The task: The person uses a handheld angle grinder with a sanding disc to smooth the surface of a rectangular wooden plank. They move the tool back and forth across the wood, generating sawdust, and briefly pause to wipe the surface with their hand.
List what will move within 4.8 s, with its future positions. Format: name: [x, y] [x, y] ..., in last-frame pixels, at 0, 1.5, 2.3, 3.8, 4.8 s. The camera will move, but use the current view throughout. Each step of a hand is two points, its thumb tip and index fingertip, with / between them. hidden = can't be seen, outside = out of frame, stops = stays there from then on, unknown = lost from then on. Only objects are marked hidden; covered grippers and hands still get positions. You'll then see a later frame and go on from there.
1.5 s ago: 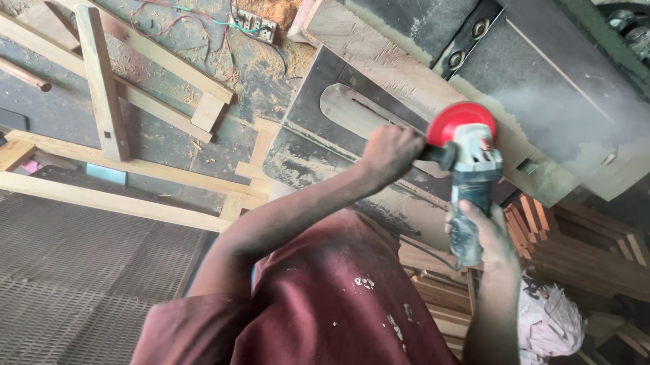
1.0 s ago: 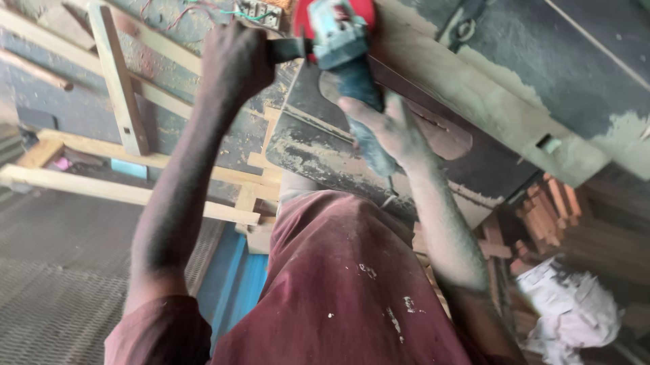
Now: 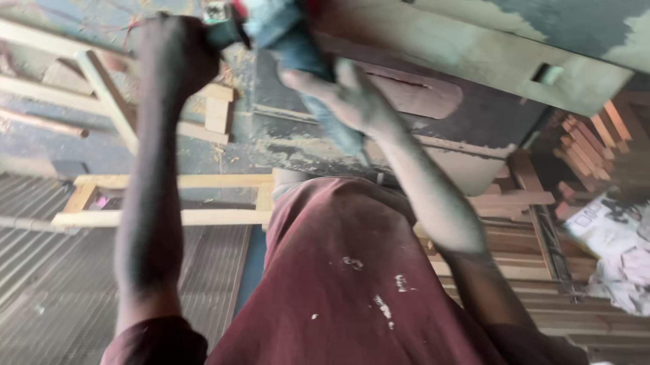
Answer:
angle grinder with red sanding disc: [284, 35] [266, 51] [394, 98] [515, 146] [452, 110]
left hand: [216, 46]/[213, 51] [208, 64]/[199, 66] [316, 104]/[317, 105] [429, 121]/[425, 124] [365, 102]/[360, 106]
right hand: [304, 88]/[319, 94] [263, 100]/[281, 88] [398, 140]/[398, 132] [512, 183]/[501, 176] [464, 159]/[457, 158]

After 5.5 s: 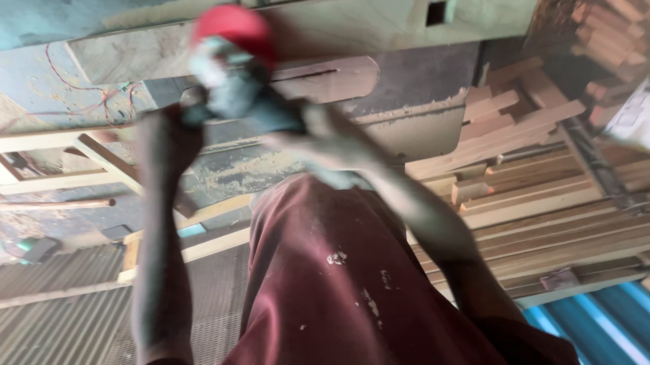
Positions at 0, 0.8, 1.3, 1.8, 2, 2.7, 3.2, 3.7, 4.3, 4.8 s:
angle grinder with red sanding disc: [247, 96] [460, 103] [262, 106] [137, 118] [111, 117] [191, 125] [361, 99] [329, 91] [376, 87] [482, 75]
left hand: [201, 111]/[194, 120] [376, 101]/[371, 104] [206, 136]/[202, 139] [109, 150]/[116, 162] [91, 150]/[92, 159] [148, 157]/[147, 168] [281, 110]/[282, 114] [253, 114]/[253, 119] [290, 93]/[288, 97] [379, 72]/[377, 82]
right hand: [278, 142]/[276, 118] [461, 143]/[456, 133] [275, 149]/[279, 122] [136, 172]/[166, 148] [105, 174]/[142, 152] [200, 171]/[217, 148] [368, 144]/[370, 136] [332, 143]/[336, 134] [388, 139]/[383, 132] [485, 123]/[471, 117]

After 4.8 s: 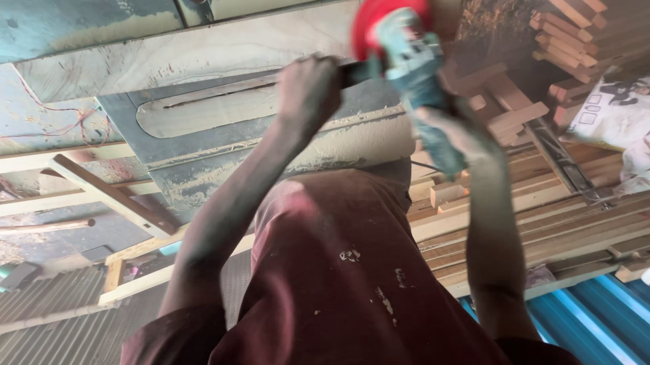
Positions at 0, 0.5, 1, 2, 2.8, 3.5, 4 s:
angle grinder with red sanding disc: [414, 71] [337, 75] [438, 68] [521, 58] [447, 81] [343, 109] [473, 87]
left hand: [323, 77]/[322, 87] [256, 87]/[253, 96] [344, 75]/[344, 82] [429, 55]/[424, 50] [363, 77]/[362, 77] [277, 117]/[274, 127] [389, 80]/[388, 81]
right hand: [418, 116]/[409, 112] [361, 121]/[362, 128] [445, 110]/[437, 110] [524, 97]/[507, 100] [451, 112]/[436, 110] [362, 148]/[360, 140] [469, 123]/[461, 121]

